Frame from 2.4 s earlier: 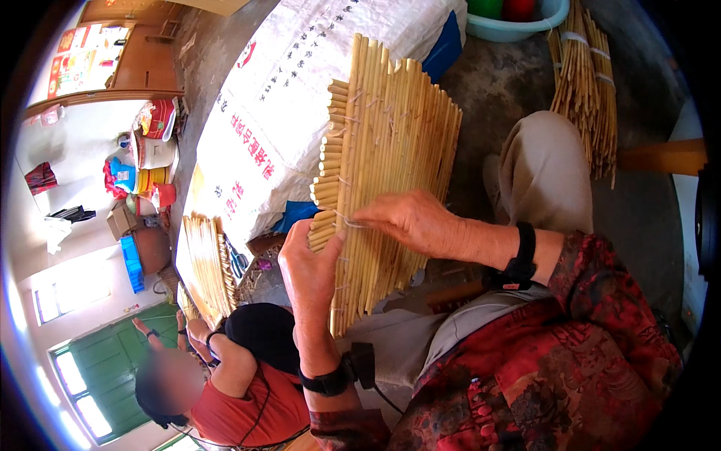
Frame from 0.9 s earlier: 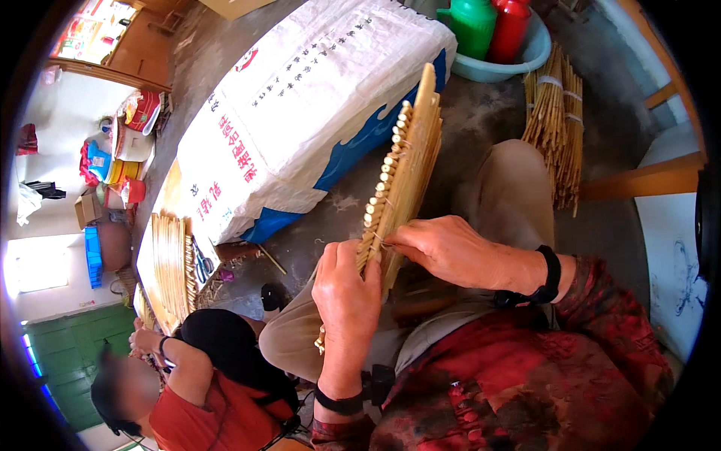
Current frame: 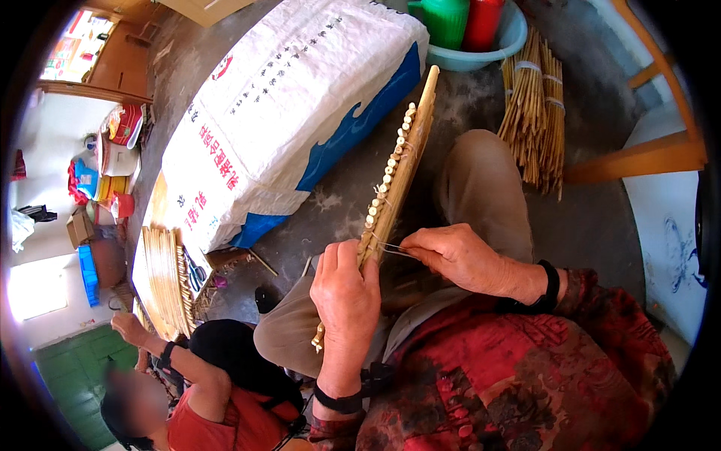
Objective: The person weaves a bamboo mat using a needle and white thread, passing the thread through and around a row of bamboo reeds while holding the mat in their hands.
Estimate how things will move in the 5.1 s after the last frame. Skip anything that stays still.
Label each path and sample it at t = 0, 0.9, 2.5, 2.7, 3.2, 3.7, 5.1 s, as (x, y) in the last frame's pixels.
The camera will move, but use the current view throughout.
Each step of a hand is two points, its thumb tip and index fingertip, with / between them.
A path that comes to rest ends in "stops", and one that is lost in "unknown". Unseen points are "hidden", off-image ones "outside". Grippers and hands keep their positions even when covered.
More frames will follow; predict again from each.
woven bamboo reed mat: (389, 197) (380, 196) (377, 213) (377, 214) (378, 215) (378, 219) (398, 229)
left hand: (368, 260)/(358, 247) (361, 263)/(350, 249) (362, 264)/(354, 252) (365, 262)/(356, 250) (368, 258)/(360, 251) (365, 262)/(356, 254) (400, 296)/(395, 278)
right hand: (413, 256)/(405, 246) (404, 260)/(397, 251) (391, 258)/(381, 246) (396, 257)/(386, 245) (402, 253)/(393, 247) (389, 253)/(381, 247) (425, 283)/(424, 293)

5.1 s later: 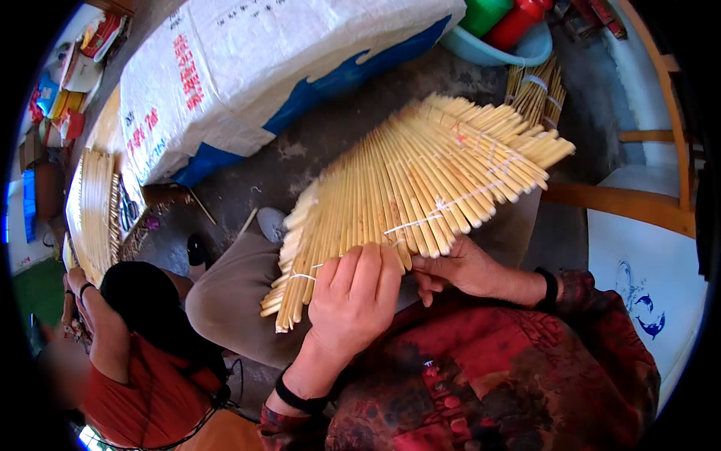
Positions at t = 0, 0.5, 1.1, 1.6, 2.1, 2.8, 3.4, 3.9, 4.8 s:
woven bamboo reed mat: (400, 192) (404, 159) (392, 150) (404, 152) (384, 170) (288, 249) (274, 249) (258, 246) (266, 242)
needle with white thread: hidden (407, 212) (389, 207) (385, 205) (343, 177) hidden hidden hidden (286, 251)
left hand: (385, 274)/(386, 250) (387, 223)/(391, 207) (372, 212)/(374, 199) (370, 209)/(370, 199) (346, 212)/(347, 200) (288, 274)/(289, 266) (294, 272)/(289, 267) (292, 298)/(291, 286) (285, 294)/(282, 280)
right hand: (412, 262)/(406, 274) (414, 217)/(398, 225) (400, 205)/(387, 212) (390, 197)/(378, 202) (407, 198)/(391, 203) (316, 231)/(325, 232) (307, 239)/(323, 240) (291, 255)/(312, 254) (288, 259)/(306, 256)

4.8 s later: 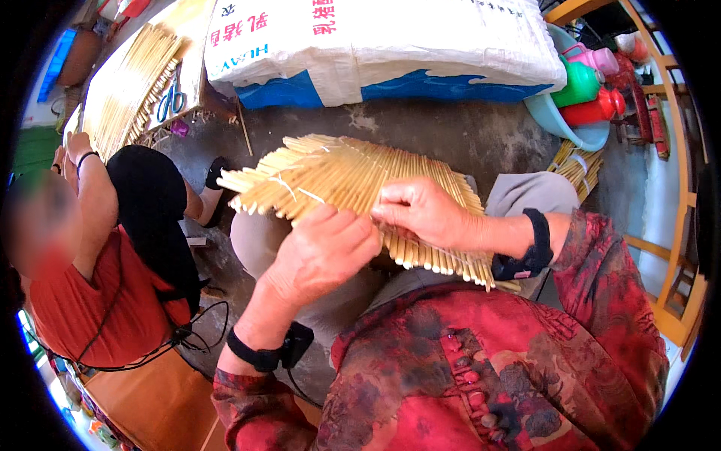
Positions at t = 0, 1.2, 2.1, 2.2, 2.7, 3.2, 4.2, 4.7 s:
woven bamboo reed mat: (366, 197) (352, 209) (376, 186) (376, 186) (365, 193) (360, 192) (353, 194) (352, 195)
needle with white thread: (375, 214) (358, 160) (370, 247) (370, 243) (389, 226) (392, 207) (370, 245) (370, 245)
left hand: (361, 255)/(369, 240) (351, 252)/(356, 237) (347, 262)/(351, 257) (347, 264)/(352, 257) (333, 266)/(338, 254) (334, 260)/(343, 239) (328, 272)/(332, 260) (335, 260)/(334, 256)
right hand: (377, 222)/(391, 226) (358, 137)/(354, 159) (384, 252)/(385, 249) (384, 246)/(385, 248) (395, 213)/(384, 219) (391, 193)/(375, 187) (385, 249)/(378, 241) (390, 261)/(383, 250)

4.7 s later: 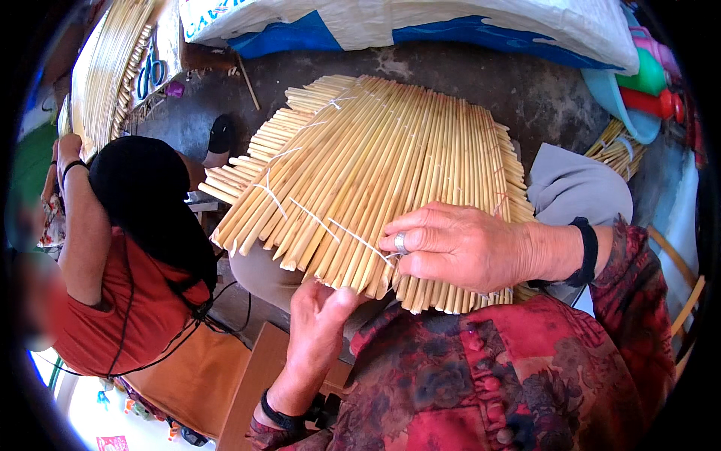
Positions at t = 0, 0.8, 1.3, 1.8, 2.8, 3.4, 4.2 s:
woven bamboo reed mat: (374, 183) (378, 183) (371, 185) (370, 183) (364, 190) stops
left hand: (349, 282)/(351, 253) (362, 279)/(365, 263) (365, 278)/(368, 260) (368, 277)/(369, 260) (373, 276)/(373, 257) (376, 275)/(372, 255) (374, 270)/(376, 261)
right hand: (417, 278)/(410, 264) (414, 254)/(405, 244) (412, 254)/(409, 249) (407, 255)/(399, 248) (417, 251)/(394, 246) (414, 251)/(393, 246) (404, 272)/(410, 264)

